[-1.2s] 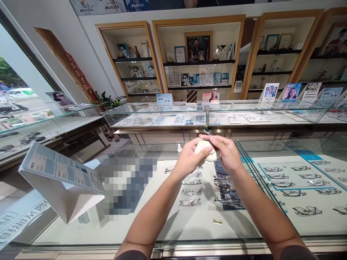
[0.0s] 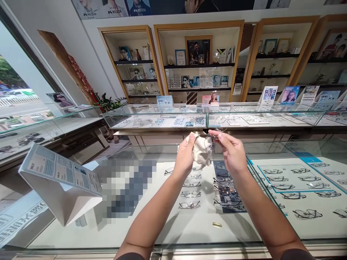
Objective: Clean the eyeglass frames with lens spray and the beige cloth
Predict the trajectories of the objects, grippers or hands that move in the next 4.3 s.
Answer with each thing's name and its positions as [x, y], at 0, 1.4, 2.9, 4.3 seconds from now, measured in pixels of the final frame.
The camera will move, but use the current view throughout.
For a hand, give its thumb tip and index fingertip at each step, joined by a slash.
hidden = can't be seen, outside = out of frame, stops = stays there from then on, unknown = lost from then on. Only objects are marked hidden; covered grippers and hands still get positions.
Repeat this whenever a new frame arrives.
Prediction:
beige cleaning cloth: [201, 150] [182, 143] [179, 145] [181, 147]
left hand: [194, 133]/[199, 140] [202, 144]/[190, 130] [199, 141]/[185, 129] [198, 140]/[182, 130]
right hand: [218, 135]/[212, 132] [225, 139]/[222, 132] [216, 142]/[219, 126] [216, 140]/[224, 125]

